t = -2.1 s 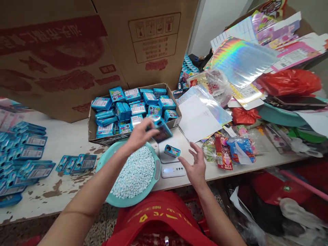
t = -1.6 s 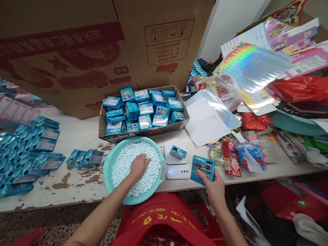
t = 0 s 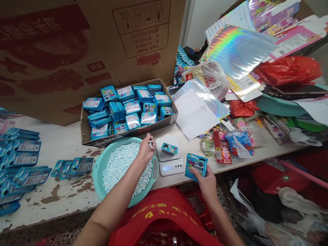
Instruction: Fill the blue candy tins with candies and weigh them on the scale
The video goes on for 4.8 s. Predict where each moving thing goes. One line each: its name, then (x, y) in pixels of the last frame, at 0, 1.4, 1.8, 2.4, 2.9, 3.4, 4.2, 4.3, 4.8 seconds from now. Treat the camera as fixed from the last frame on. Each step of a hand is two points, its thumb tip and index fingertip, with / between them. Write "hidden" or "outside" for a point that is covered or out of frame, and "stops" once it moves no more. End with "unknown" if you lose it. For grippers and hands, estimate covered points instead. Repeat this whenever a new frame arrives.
blue candy tin: (170, 149) (170, 149) (170, 149) (170, 149) (170, 149) (101, 170) (52, 195) stops
blue candy tin: (196, 167) (196, 172) (196, 172) (196, 172) (194, 171) (186, 163) (133, 175) (132, 171) (145, 161)
left hand: (151, 131)/(153, 138) (164, 147)/(168, 148) (164, 147)/(170, 147) (164, 141)/(165, 141) (166, 152)/(166, 150) (97, 175)/(93, 185) (126, 181)/(122, 167) (138, 179)/(131, 163) (121, 166)/(119, 162)
right hand: (192, 168)/(196, 166) (193, 171)/(196, 168) (193, 171)/(195, 168) (192, 171)/(196, 169) (191, 171)/(194, 168) (184, 163)/(187, 158) (136, 161)/(136, 160) (134, 162)/(135, 158) (142, 162)/(144, 158)

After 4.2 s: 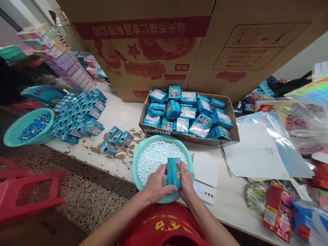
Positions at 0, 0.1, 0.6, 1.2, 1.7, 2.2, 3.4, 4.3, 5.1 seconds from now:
blue candy tin: (174, 173) (174, 169) (191, 168) (184, 167) (175, 171) (175, 171) (181, 174) (177, 169) (175, 169)
left hand: (167, 175)/(164, 159) (179, 180)/(174, 161) (159, 156)/(156, 151) (165, 149)/(165, 153) (170, 149)/(169, 152) (171, 147)/(170, 153) (167, 143)/(169, 149) (166, 148)/(165, 152) (169, 146)/(169, 151)
right hand: (184, 162)/(178, 160) (182, 163)/(178, 158) (189, 167)/(189, 163) (181, 170)/(184, 163) (173, 172)/(174, 165) (171, 173)/(173, 164) (176, 177)/(180, 168) (175, 173)/(178, 165) (170, 171)/(173, 163)

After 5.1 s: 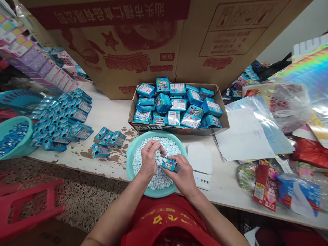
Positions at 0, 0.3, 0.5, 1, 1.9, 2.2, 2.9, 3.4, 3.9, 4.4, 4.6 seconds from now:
blue candy tin: (169, 164) (170, 165) (168, 164) (168, 164) (209, 157) stops
blue candy tin: (174, 118) (174, 118) (174, 118) (174, 118) (174, 118) (175, 128) (178, 163) (173, 172) (170, 165) (170, 162) (171, 161)
left hand: (159, 141)/(161, 147) (160, 141)/(161, 146) (160, 141)/(161, 147) (161, 141)/(161, 148) (170, 121)/(167, 118) unknown
right hand: (164, 166)/(166, 158) (165, 165)/(167, 157) (164, 166)/(167, 158) (165, 168)/(167, 159) (207, 156)/(213, 154) (209, 158)/(219, 153) (175, 165)/(179, 158) (171, 175)/(174, 171) (167, 168)/(169, 161) (165, 164)/(168, 156) (165, 164)/(168, 156)

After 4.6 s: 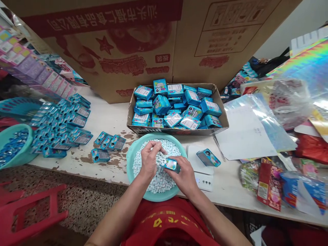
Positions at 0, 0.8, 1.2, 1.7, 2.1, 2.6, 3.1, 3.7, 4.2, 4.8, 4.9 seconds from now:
blue candy tin: (171, 165) (170, 163) (169, 165) (180, 170) (182, 166) (169, 170) (171, 166) (168, 163) (169, 164) (237, 186) (240, 185)
left hand: (161, 143)/(161, 148) (164, 143)/(165, 148) (164, 145)/(165, 150) (167, 141)/(166, 142) (166, 156)/(164, 158) (153, 146)/(154, 149) (156, 143)/(158, 150) (156, 140)/(158, 148) (157, 139)/(157, 146) (161, 159)/(160, 158) (162, 159)/(161, 158)
right hand: (165, 168)/(168, 159) (168, 167)/(169, 159) (167, 167)/(168, 159) (179, 176)/(182, 167) (179, 170)/(182, 162) (166, 172)/(167, 164) (166, 169)/(168, 161) (166, 167)/(167, 159) (165, 168)/(167, 159) (237, 187)/(245, 185) (239, 185)/(248, 186)

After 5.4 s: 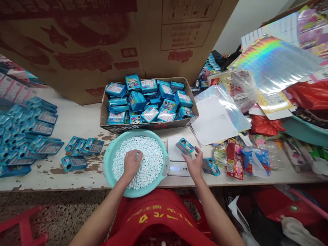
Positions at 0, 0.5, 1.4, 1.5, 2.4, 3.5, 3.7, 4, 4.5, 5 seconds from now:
blue candy tin: (185, 147) (156, 156) (182, 147) (183, 148) (183, 146) (91, 159) (90, 160) stops
blue candy tin: (211, 167) (211, 167) (211, 167) (211, 167) (211, 167) (184, 149) (185, 149) (185, 149) (185, 149) (180, 150)
left hand: (141, 154)/(142, 154) (139, 141)/(149, 144) (143, 156)/(144, 155) (142, 155)/(143, 155) (169, 144)/(169, 140) (92, 158)/(84, 159) (92, 158)/(82, 155) (135, 154)/(135, 151) (145, 152)/(144, 153) (135, 141)/(133, 151)
right hand: (185, 153)/(195, 148) (158, 160)/(161, 151) (182, 150)/(187, 147) (182, 153)/(189, 148) (209, 176)/(209, 175) (181, 149)/(185, 145) (198, 153)/(203, 146) (206, 159)/(206, 156) (199, 158)/(200, 154) (176, 151)/(181, 146)

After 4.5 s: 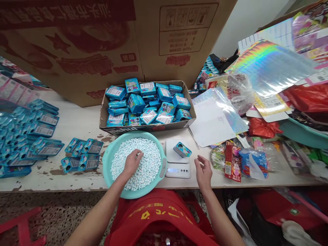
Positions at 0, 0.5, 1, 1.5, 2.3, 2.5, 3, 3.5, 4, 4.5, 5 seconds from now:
blue candy tin: (182, 150) (177, 151) (152, 161) (158, 160) (153, 162) (168, 158) (182, 153) (181, 152) (181, 152) (179, 149) (158, 156)
left hand: (143, 153)/(142, 155) (133, 143)/(131, 152) (137, 139)/(142, 148) (145, 158)/(142, 162) (132, 137)/(136, 147) (135, 140)/(136, 148) (144, 157)/(144, 157) (147, 154)/(148, 156) (153, 151)/(154, 153) (155, 150)/(155, 153) (145, 145)/(149, 147)
right hand: (196, 159)/(198, 156) (174, 153)/(178, 147) (148, 163)/(151, 156) (154, 164)/(158, 157) (148, 164)/(152, 157) (164, 161)/(169, 154) (181, 155)/(188, 148) (199, 165)/(200, 163) (201, 169)/(201, 166) (178, 152)/(181, 148) (156, 161)/(158, 153)

